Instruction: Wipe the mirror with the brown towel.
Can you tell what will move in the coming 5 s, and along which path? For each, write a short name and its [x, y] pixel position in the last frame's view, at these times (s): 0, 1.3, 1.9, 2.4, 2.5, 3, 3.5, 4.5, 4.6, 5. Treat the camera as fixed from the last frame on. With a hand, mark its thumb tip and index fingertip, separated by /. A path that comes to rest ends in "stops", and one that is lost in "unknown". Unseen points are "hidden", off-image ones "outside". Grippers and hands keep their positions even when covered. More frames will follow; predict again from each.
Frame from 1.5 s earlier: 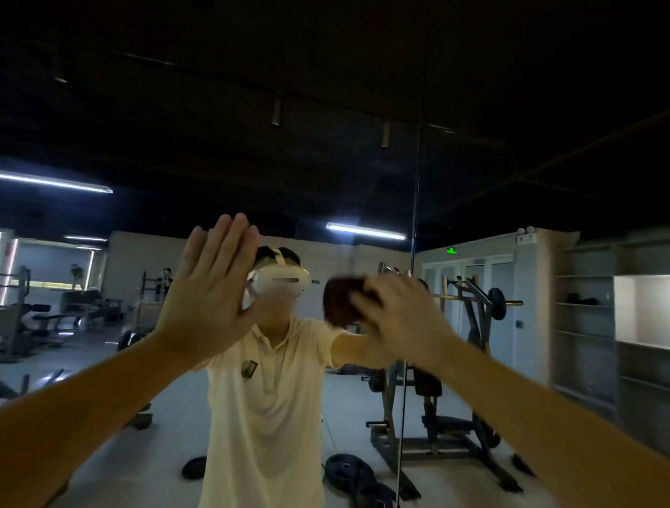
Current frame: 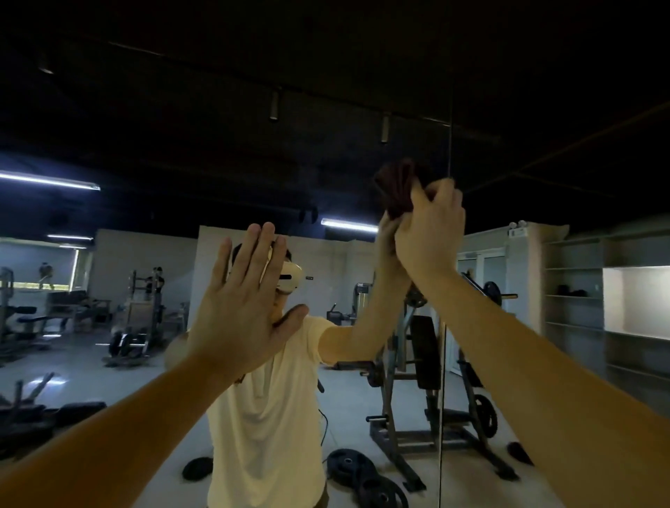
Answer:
brown towel: [406, 186] [436, 203] [299, 164] [380, 127] [318, 137] [375, 163] [416, 224] [297, 376] [282, 449] [402, 383]
left hand: [303, 299]/[275, 235] [309, 299]/[273, 235] [301, 305]/[273, 238] [284, 317]/[275, 245] [280, 313]/[273, 245] [286, 320]/[272, 245] [267, 353]/[250, 287] [249, 404]/[228, 342] [241, 445]/[223, 381] [251, 474]/[222, 406]
right hand: [406, 209]/[413, 181] [443, 225]/[452, 203] [309, 194]/[308, 167] [369, 150]/[379, 141] [315, 168]/[323, 144] [367, 194]/[384, 167] [422, 244]/[426, 224] [302, 414]/[307, 382] [307, 483]/[293, 451] [408, 428]/[414, 398]

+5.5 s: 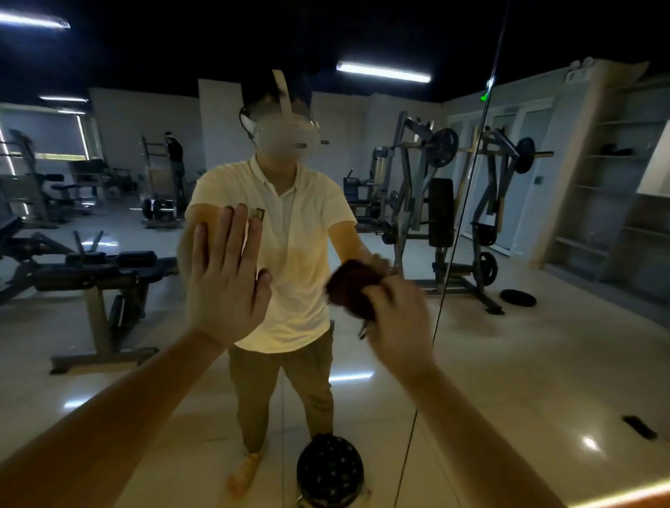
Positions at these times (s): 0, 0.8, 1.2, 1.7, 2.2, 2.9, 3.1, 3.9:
brown towel: [355, 288] [381, 341] [334, 367] [341, 221] [287, 198] [264, 155] outside outside
left hand: [267, 266]/[250, 216] [288, 302]/[259, 255] [301, 360]/[267, 292] [245, 290]/[228, 228] [223, 153]/[160, 79] [227, 161]/[163, 87] [227, 182]/[166, 79] [120, 38]/outside
right hand: [369, 310]/[368, 291] [393, 362]/[395, 347] [331, 391]/[342, 372] [342, 254]/[353, 212] [311, 225]/[297, 184] [285, 183]/[272, 145] outside outside

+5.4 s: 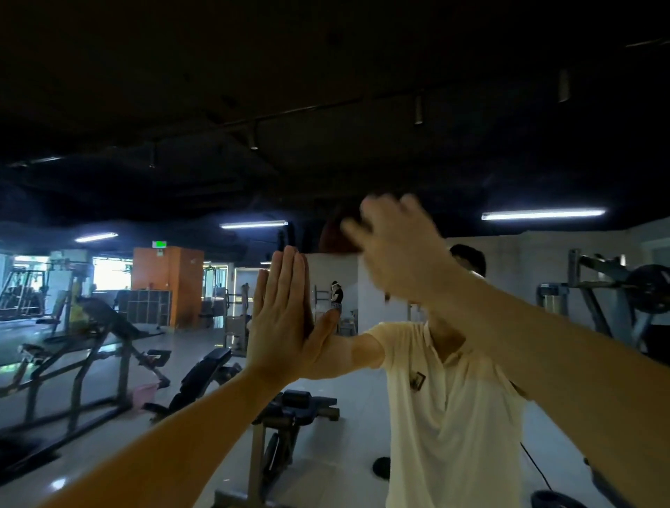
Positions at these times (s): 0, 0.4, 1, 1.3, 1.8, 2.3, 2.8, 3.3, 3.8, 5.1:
brown towel: [343, 231] [251, 223] [334, 201] [264, 238] [361, 241] [297, 300] [338, 279] [410, 298] [244, 354] [423, 410]
left hand: [333, 306]/[298, 256] [302, 318]/[281, 268] [281, 327]/[239, 272] [279, 330]/[238, 275] [284, 340]/[238, 274] [273, 360]/[238, 276] [272, 382]/[230, 311] [268, 423]/[227, 335] [250, 437]/[234, 349] [249, 503]/[230, 386]
right hand: [362, 249]/[351, 217] [267, 239]/[248, 208] [333, 230]/[348, 199] [285, 264]/[280, 233] [349, 269]/[377, 241] [321, 338]/[313, 301] [323, 323]/[348, 283] [415, 341]/[425, 305] [256, 394]/[258, 354] [404, 448]/[435, 415]

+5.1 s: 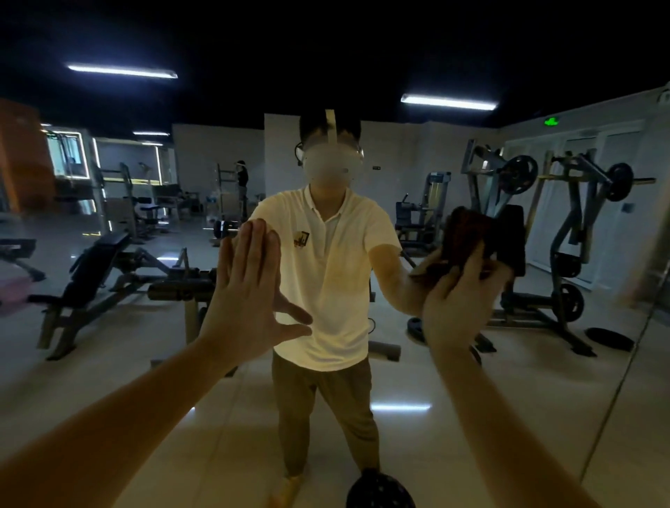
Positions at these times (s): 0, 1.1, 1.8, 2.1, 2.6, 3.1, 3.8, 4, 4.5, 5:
brown towel: [471, 238] [324, 326] [404, 369] [258, 354] [376, 171] [375, 68] outside [272, 36] outside outside
left hand: [314, 327]/[269, 235] [310, 359]/[272, 285] [298, 390]/[268, 321] [231, 369]/[235, 310] [240, 197]/[204, 140] [243, 192]/[207, 136] [205, 86]/[160, 25] [175, 89]/[122, 25] [179, 95]/[124, 29] [180, 98]/[122, 34]
right hand: [455, 267]/[478, 241] [324, 360]/[332, 336] [400, 398]/[414, 376] [269, 384]/[263, 357] [369, 202]/[384, 174] [387, 110]/[400, 64] [335, 18]/outside [279, 92]/[287, 48] [287, 8]/outside outside

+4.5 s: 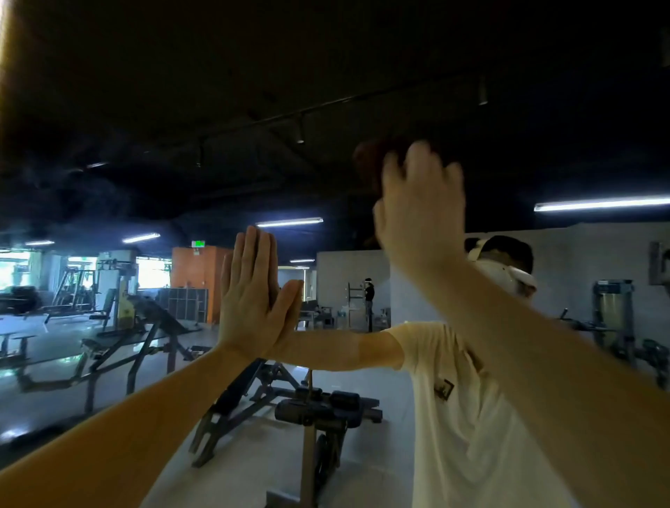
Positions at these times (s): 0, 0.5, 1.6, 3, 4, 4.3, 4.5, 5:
brown towel: [380, 162] [377, 159] [346, 185] [264, 292] [254, 416] [321, 270] [261, 317] [413, 381]
left hand: [294, 276]/[264, 234] [294, 279]/[263, 237] [291, 295]/[259, 246] [253, 336]/[222, 273] [241, 371]/[215, 291] [242, 378]/[214, 304] [231, 388]/[210, 317] [264, 455]/[231, 365]
right hand: [384, 199]/[400, 162] [382, 192]/[399, 153] [363, 214]/[364, 173] [283, 329]/[276, 288] [283, 438]/[272, 412] [351, 316]/[337, 264] [270, 355]/[274, 316] [414, 422]/[430, 394]

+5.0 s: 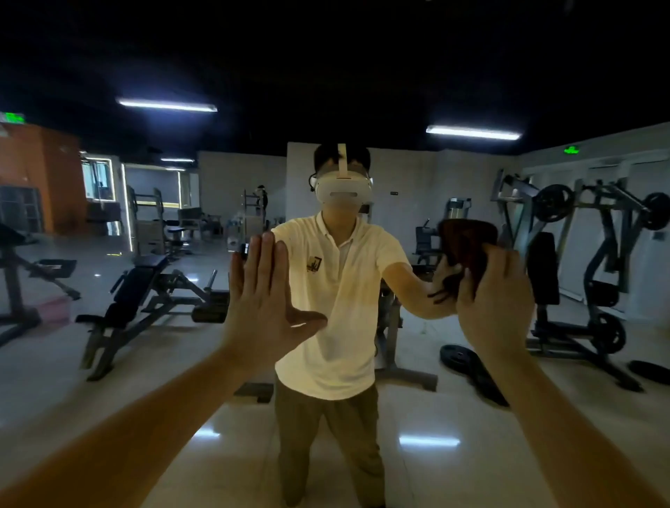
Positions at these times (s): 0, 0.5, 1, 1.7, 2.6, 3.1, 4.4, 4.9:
brown towel: [467, 245] [299, 316] [378, 321] [460, 363] [411, 410] [319, 300] [295, 192] [260, 185]
left hand: [327, 318]/[280, 245] [299, 330]/[262, 257] [309, 359]/[264, 281] [299, 416]/[255, 338] [289, 415]/[255, 337] [232, 329]/[203, 275] [251, 179]/[207, 127] [244, 191]/[207, 130]
right hand: [467, 273]/[483, 252] [319, 341]/[318, 319] [372, 345]/[386, 331] [466, 394]/[479, 377] [412, 437]/[424, 422] [326, 328]/[333, 293] [311, 215]/[298, 172] [269, 220]/[262, 172]

